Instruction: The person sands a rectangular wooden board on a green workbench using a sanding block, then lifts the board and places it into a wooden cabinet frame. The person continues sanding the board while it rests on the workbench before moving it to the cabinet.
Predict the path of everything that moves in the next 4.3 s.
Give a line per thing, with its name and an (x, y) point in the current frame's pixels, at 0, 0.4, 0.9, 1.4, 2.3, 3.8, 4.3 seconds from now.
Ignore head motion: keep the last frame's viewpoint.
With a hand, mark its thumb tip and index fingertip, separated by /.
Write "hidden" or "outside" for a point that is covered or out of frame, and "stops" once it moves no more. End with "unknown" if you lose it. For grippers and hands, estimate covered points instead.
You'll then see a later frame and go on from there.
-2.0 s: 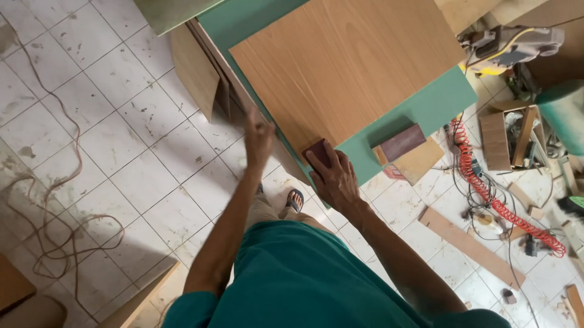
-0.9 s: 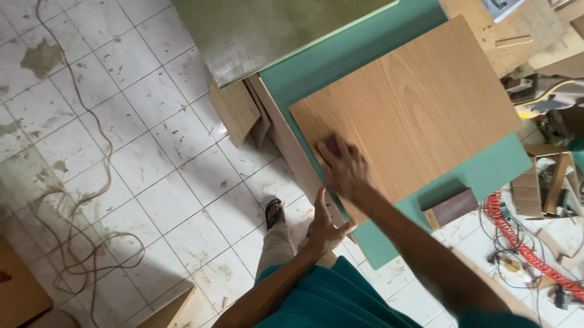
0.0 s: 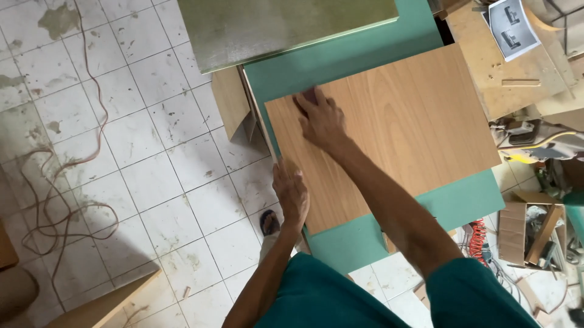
rectangular wood-grain board: (383, 137) (381, 135) (380, 132) (385, 132) (389, 128) (403, 131) (405, 134)
small dark maroon sanding block: (308, 100) (349, 141) (376, 202) (365, 111) (421, 182) (442, 120) (476, 178)
left hand: (296, 171)/(280, 159) (303, 164)/(278, 155) (304, 162)/(278, 152) (306, 157)/(277, 154) (317, 157)/(275, 152) (334, 150)/(287, 147) (338, 157)/(291, 148)
right hand: (300, 118)/(297, 95) (336, 153)/(336, 135) (364, 215)/(367, 196) (357, 129)/(353, 104) (409, 195)/(410, 176) (430, 132)/(430, 113) (462, 191)/(465, 171)

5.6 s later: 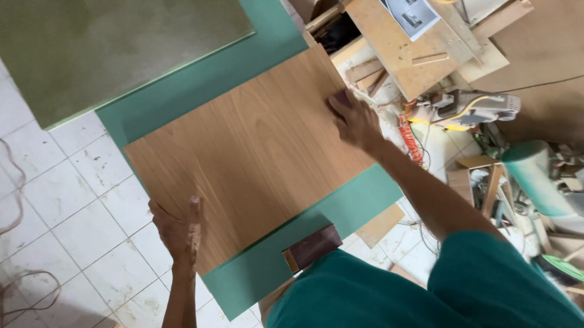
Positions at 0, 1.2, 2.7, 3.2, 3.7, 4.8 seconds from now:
rectangular wood-grain board: (255, 157) (236, 132) (245, 158) (241, 196) (246, 198) (204, 205)
small dark maroon sanding block: (340, 103) (342, 93) (330, 242) (350, 282) outside (328, 263)
left hand: (195, 194)/(154, 196) (186, 182)/(140, 191) (142, 200)/(126, 183) (151, 269)/(148, 261) (223, 108)/(216, 81) (155, 162)/(149, 127)
right hand: (334, 122)/(329, 99) (341, 109)/(329, 94) (309, 246)/(343, 235) (346, 271)/(373, 279) (242, 322)/outside (322, 263)/(326, 255)

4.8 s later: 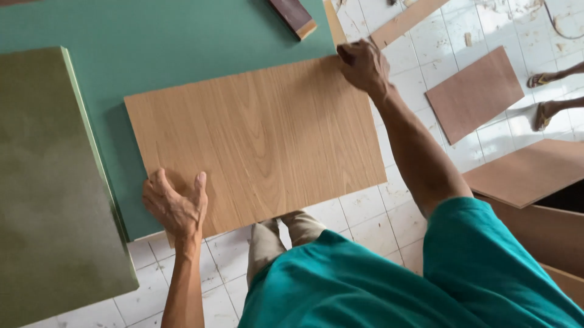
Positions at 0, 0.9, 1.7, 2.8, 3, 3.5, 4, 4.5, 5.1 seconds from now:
rectangular wood-grain board: (257, 146) (256, 142) (249, 149) (246, 147) (244, 150) (242, 151) (235, 154) (234, 154) (229, 156)
small dark maroon sanding block: (348, 55) (352, 172) (325, 144) (299, 195) (289, 124) (274, 202) (237, 149) (209, 81) (181, 91)
left hand: (202, 174)/(163, 172) (197, 187)/(158, 170) (201, 189)/(158, 171) (196, 188)/(157, 171) (194, 188)/(155, 172) (186, 195)/(153, 177) (172, 196)/(146, 180) (172, 194)/(153, 180) (167, 195)/(150, 183)
right hand: (345, 59)/(340, 55) (340, 185)/(341, 162) (315, 155)/(313, 133) (291, 208)/(291, 186) (278, 132)/(277, 115) (265, 216)/(265, 195) (232, 162)/(225, 139) (204, 95)/(200, 73) (165, 102)/(174, 86)

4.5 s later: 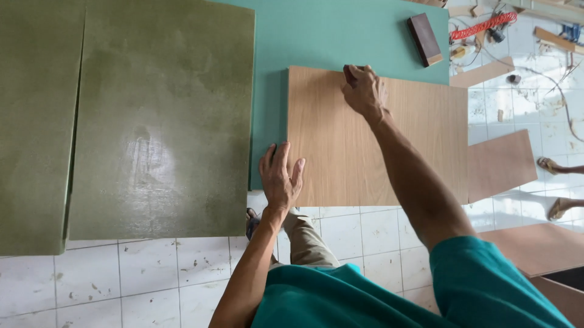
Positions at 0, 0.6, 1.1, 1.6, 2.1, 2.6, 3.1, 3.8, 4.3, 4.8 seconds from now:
small dark maroon sanding block: (354, 76) (332, 77) (322, 142) (312, 175) (299, 109) (301, 195) (296, 119) (321, 182) (308, 129) (343, 87)
left hand: (302, 161)/(289, 144) (300, 160)/(288, 145) (293, 161)/(288, 149) (303, 204)/(296, 191) (300, 204)/(290, 196) (291, 199)/(295, 192) (291, 200)/(291, 195) (295, 190)/(288, 183) (278, 150)/(281, 154) (328, 132)/(309, 123)
right hand: (345, 86)/(347, 67) (316, 82)/(324, 71) (311, 153)/(313, 130) (301, 189)/(304, 166) (287, 124)/(292, 99) (292, 212)/(295, 189) (292, 126)/(289, 118) (299, 191)/(311, 180) (301, 136)/(302, 120) (332, 97)/(335, 78)

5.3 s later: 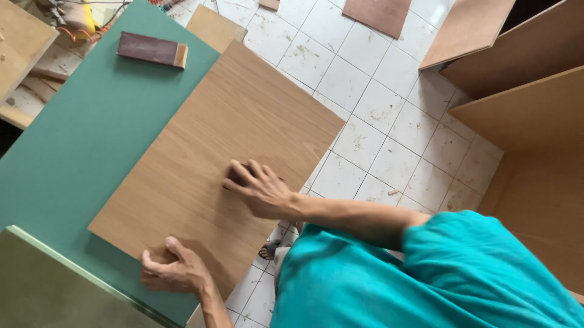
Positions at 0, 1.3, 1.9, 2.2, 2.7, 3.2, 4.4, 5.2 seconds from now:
rectangular wood-grain board: (219, 171) (218, 165) (218, 170) (217, 167) (217, 170) (217, 167) (214, 217) (199, 210)
small dark maroon sanding block: (242, 175) (292, 149) (323, 142) (250, 82) (335, 131) (241, 48) (230, 281) (151, 264)
left hand: (165, 240)/(148, 252) (161, 229)/(141, 248) (167, 229)/(145, 251) (170, 226)/(148, 248) (172, 225)/(148, 247) (172, 225)/(147, 246) (143, 300)/(156, 274) outside/(213, 301)
right hand: (252, 196)/(224, 182) (297, 170)/(279, 151) (320, 166)/(310, 144) (255, 92)/(236, 84) (336, 150)/(327, 131) (243, 62)/(231, 52) (223, 302)/(230, 286) (159, 283)/(139, 268)

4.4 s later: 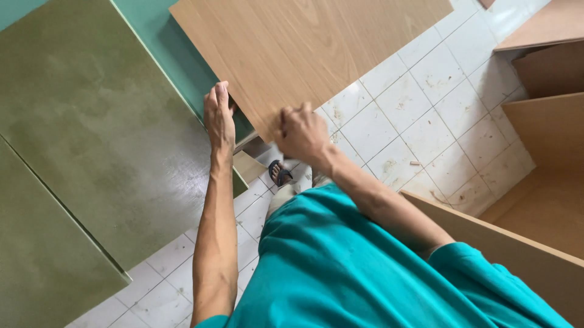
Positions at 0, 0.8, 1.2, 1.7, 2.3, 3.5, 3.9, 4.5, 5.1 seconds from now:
rectangular wood-grain board: (310, 32) (316, 13) (315, 11) (309, 18) (320, 17) (310, 11) (308, 11) (302, 19) (312, 14)
small dark maroon sanding block: (290, 119) (222, 71) (228, 88) (244, 78) (202, 1) outside (360, 28) (277, 18) (235, 13)
left hand: (219, 84)/(225, 82) (236, 142)/(261, 141) (232, 149)/(260, 135) (231, 108)/(230, 102) (246, 89)/(231, 84) (256, 69)/(235, 81) (253, 69)/(235, 78) (237, 97)/(223, 95) (215, 95)/(216, 96)
right hand: (278, 136)/(287, 126) (223, 95)/(209, 72) (233, 112)/(215, 93) (245, 102)/(229, 82) (213, 28)/(184, 21) outside (357, 46)/(344, 23) (274, 49)/(262, 18) (234, 42)/(220, 12)

